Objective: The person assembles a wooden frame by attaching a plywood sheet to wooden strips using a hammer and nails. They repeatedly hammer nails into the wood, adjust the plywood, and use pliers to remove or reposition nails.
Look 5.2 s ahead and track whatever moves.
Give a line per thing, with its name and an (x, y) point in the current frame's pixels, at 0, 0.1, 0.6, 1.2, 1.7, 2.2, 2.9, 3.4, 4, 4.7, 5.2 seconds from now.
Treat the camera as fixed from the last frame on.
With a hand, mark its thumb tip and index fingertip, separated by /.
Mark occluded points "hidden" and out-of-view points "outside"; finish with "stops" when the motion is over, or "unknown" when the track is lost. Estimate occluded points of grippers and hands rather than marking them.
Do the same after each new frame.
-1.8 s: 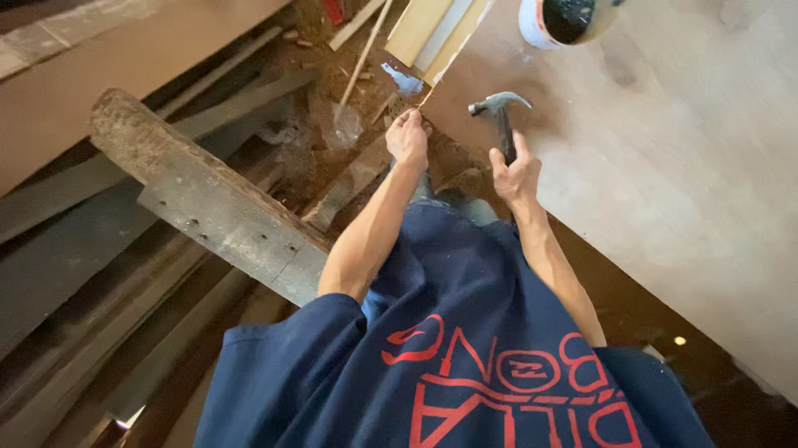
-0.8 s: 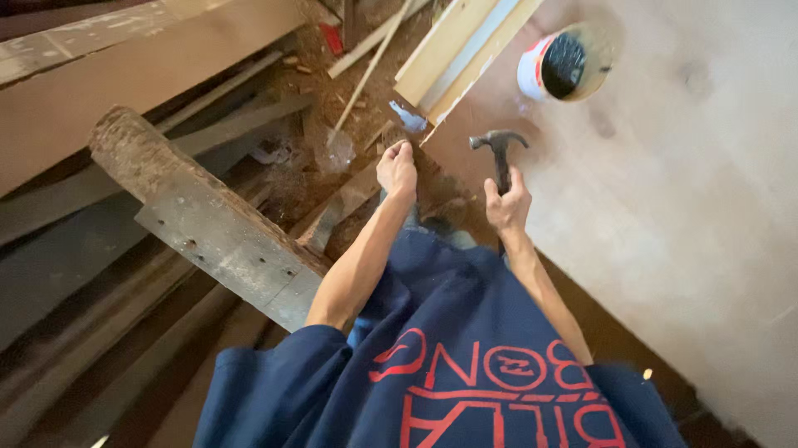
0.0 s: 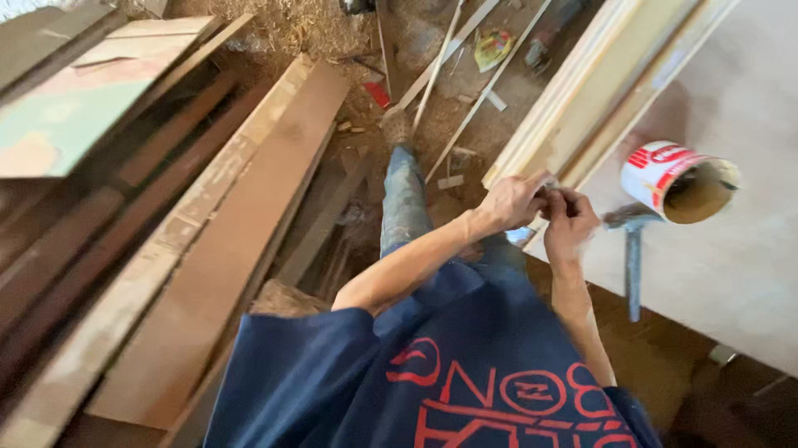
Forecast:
plywood sheet: (711, 224) (711, 224) (711, 224) (711, 224) (711, 224) (711, 224) (711, 224) (711, 224) (711, 224) outside outside
left hand: (544, 199)/(551, 178) (532, 190)/(544, 168) (436, 119)/(420, 123) outside outside outside outside outside outside outside outside
right hand: (557, 191)/(556, 188) (557, 183)/(558, 181) (563, 141)/(566, 143) outside outside outside outside outside outside outside outside

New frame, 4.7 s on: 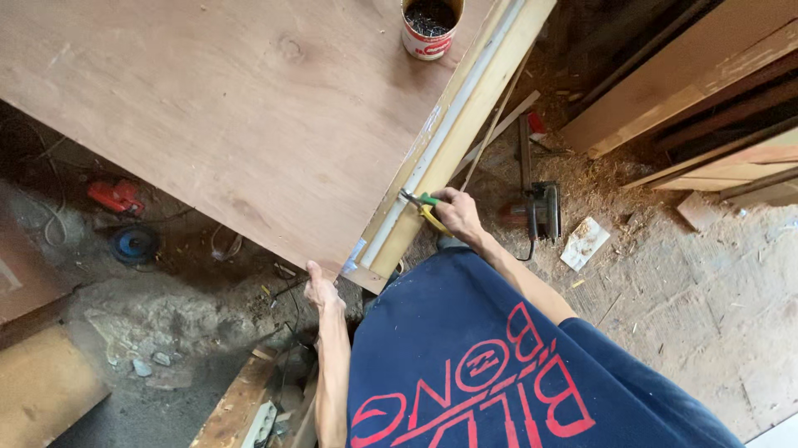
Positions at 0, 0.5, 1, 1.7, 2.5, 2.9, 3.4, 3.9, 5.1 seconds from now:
green and yellow pliers: (424, 207) (436, 170) (449, 124) (425, 133) (432, 120) (387, 149) (399, 156) stops
plywood sheet: (249, 106) (249, 119) (239, 103) (233, 82) (257, 87) stops
left hand: (310, 260)/(321, 269) (300, 271)/(319, 281) (307, 266)/(324, 277) (290, 279)/(306, 295) (318, 261)/(323, 280) (336, 229)/(339, 246) (366, 192)/(359, 208) outside/(482, 3) outside
right hand: (438, 205)/(433, 197) (451, 174)/(453, 171) (418, 126)/(421, 138) (394, 154)/(400, 158) (419, 144)/(422, 150) (399, 170)/(409, 158) (489, 32)/(490, 29) outside outside

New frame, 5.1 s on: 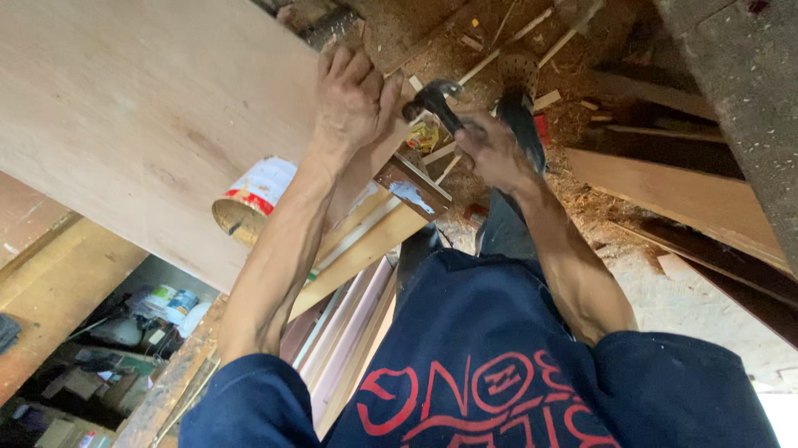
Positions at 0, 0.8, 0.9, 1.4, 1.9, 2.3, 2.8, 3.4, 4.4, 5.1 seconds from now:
claw hammer: (451, 119) (437, 120) (449, 117) (442, 124) (448, 132) (455, 134) (456, 133) (456, 128) (447, 125) (431, 124)
left hand: (392, 81)/(382, 79) (343, 83)/(335, 74) (345, 89)/(336, 80) (339, 80)/(330, 77) (392, 135)/(385, 129) (395, 129)/(392, 126) (425, 112)/(382, 107) (436, 98)/(418, 64) (378, 133)/(371, 136) (376, 133)/(367, 134)
right hand: (458, 132)/(448, 119) (451, 138)/(443, 129) (455, 130)/(448, 128) (444, 129)/(439, 127) (453, 135)/(449, 137) (452, 134)/(450, 130) (454, 140)/(451, 135) (456, 137)/(457, 132) (448, 110)/(435, 105) (428, 111)/(415, 114)

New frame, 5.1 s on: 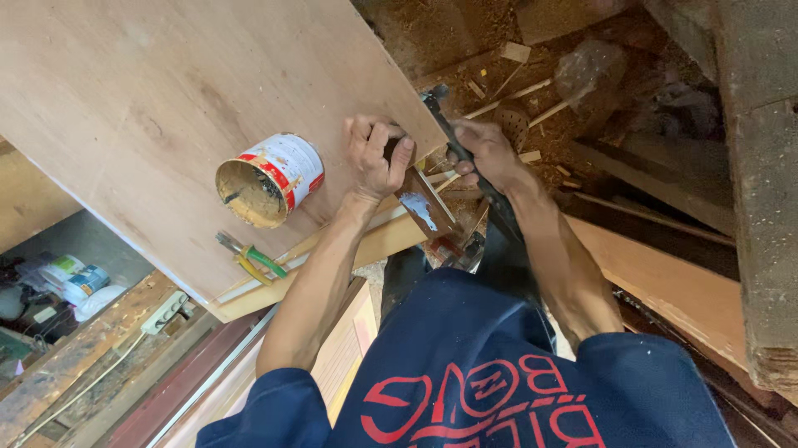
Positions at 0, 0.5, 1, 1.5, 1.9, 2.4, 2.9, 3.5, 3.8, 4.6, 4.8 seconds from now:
claw hammer: (456, 143) (471, 146) (539, 204) (321, 236) (414, 308) outside outside (436, 131) (410, 161) (350, 262) (334, 276)
red and white can of nails: (268, 180) (268, 180) (242, 196) (304, 233) (337, 258) outside outside stops
green and yellow pliers: (248, 256) (248, 256) (248, 256) (248, 256) (242, 252) (408, 177) outside stops
plywood sheet: (199, 112) (199, 112) (199, 112) (199, 112) (199, 112) (199, 112) (199, 112) (166, 226) (110, 269) (118, 349) (92, 374)
left hand: (411, 137)/(401, 135) (408, 138)/(398, 136) (285, 218)/(270, 212) (301, 240)/(287, 212) (253, 259)/(237, 248) (422, 211)/(402, 162) outside (364, 212)/(341, 204) (348, 247)/(310, 243) (306, 267)/(323, 255) (265, 312)/(278, 296)
right hand: (458, 130)/(441, 131) (478, 136)/(461, 133) (515, 188)/(518, 179) (299, 246)/(305, 219) (377, 288)/(369, 276) outside outside (405, 123)/(417, 116) (378, 166)/(392, 167) (323, 278)/(336, 268) (304, 290)/(323, 275)

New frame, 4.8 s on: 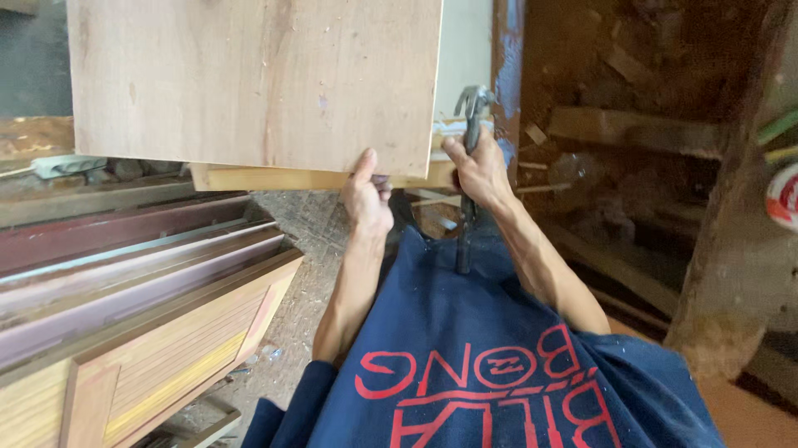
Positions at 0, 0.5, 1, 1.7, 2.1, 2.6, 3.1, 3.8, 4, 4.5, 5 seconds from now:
claw hammer: (471, 147) (406, 217) (340, 196) (347, 245) (344, 181) (502, 107) (486, 158) stops
green and yellow pliers: (779, 133) (779, 133) (779, 133) (779, 133) (779, 133) (779, 133) (779, 133) (766, 67) (488, 158) (340, 75) outside
plywood sheet: (256, 81) (144, 47) outside outside outside (221, 26) (252, 22) (194, 25) outside outside outside
left hand: (371, 154)/(377, 154) (233, 115)/(237, 118) outside/(24, 14) outside outside/(96, 5) (344, 139)/(341, 145) (368, 150)/(372, 154) (320, 126)/(322, 124) (286, 90)/(290, 87) outside outside
right hand: (447, 142)/(459, 143) (383, 164)/(351, 131) (308, 104)/(254, 73) (343, 171)/(283, 79) (314, 104)/(308, 82) (491, 130)/(506, 106) (538, 112)/(543, 107) (772, 52)/outside (503, 154)/(503, 124) (328, 102)/(329, 91) outside

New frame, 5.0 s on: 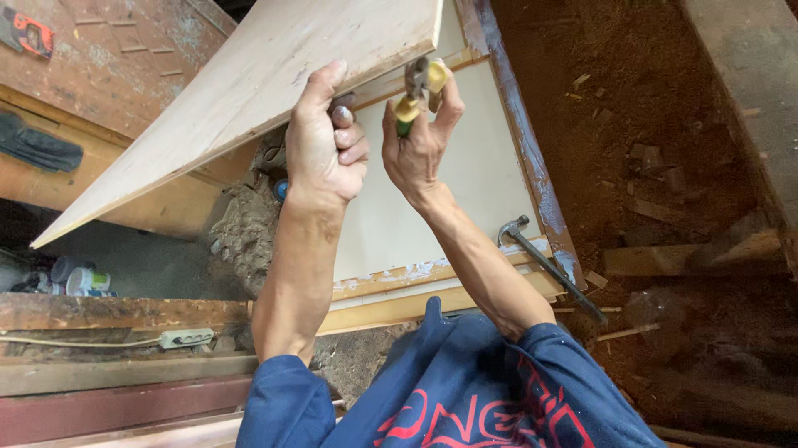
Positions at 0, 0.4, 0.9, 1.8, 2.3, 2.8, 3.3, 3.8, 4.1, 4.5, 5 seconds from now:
green and yellow pliers: (418, 92) (413, 69) (416, 56) (421, 62) (413, 87) (481, 101) (475, 104) (489, 88) (494, 62) (410, 134) (436, 69)
plywood sheet: (268, 75) (276, 70) (272, 57) (282, 55) (280, 61) (302, 99) (319, 99) (329, 89) (319, 79) (320, 76) (282, 30)
left hand: (332, 63)/(337, 95) (328, 57)/(328, 77) (318, 48)/(319, 79) (315, 55)/(316, 84) (325, 67)/(322, 95) (369, 110)/(366, 130) (378, 117)/(376, 138) (386, 118)/(383, 139) (372, 108)/(370, 128) (369, 94)/(367, 122) (329, 37)/(321, 71)
right hand: (390, 102)/(407, 77) (389, 71)/(414, 42) (401, 62)/(416, 32) (411, 69)/(415, 26) (399, 119)/(395, 87) (450, 103)/(452, 106) (450, 115)/(449, 113) (463, 107)/(456, 98) (452, 96)/(444, 88) (397, 126)/(396, 109) (436, 117)/(435, 83)

